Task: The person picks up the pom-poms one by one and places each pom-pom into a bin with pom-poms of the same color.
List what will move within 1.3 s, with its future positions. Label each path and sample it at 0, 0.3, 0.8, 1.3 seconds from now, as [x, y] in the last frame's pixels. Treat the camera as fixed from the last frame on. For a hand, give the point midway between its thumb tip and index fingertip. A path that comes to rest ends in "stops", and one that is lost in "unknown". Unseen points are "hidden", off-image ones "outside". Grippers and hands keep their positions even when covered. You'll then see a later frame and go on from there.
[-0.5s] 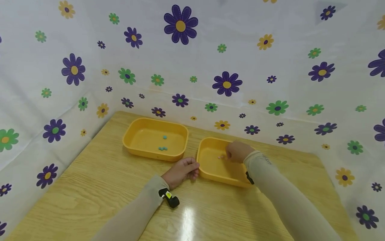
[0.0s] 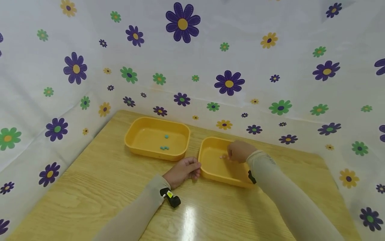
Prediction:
left hand: [201, 165] [201, 165] [200, 166] [181, 156]
right hand: [231, 157] [228, 161] [227, 177] [230, 179]

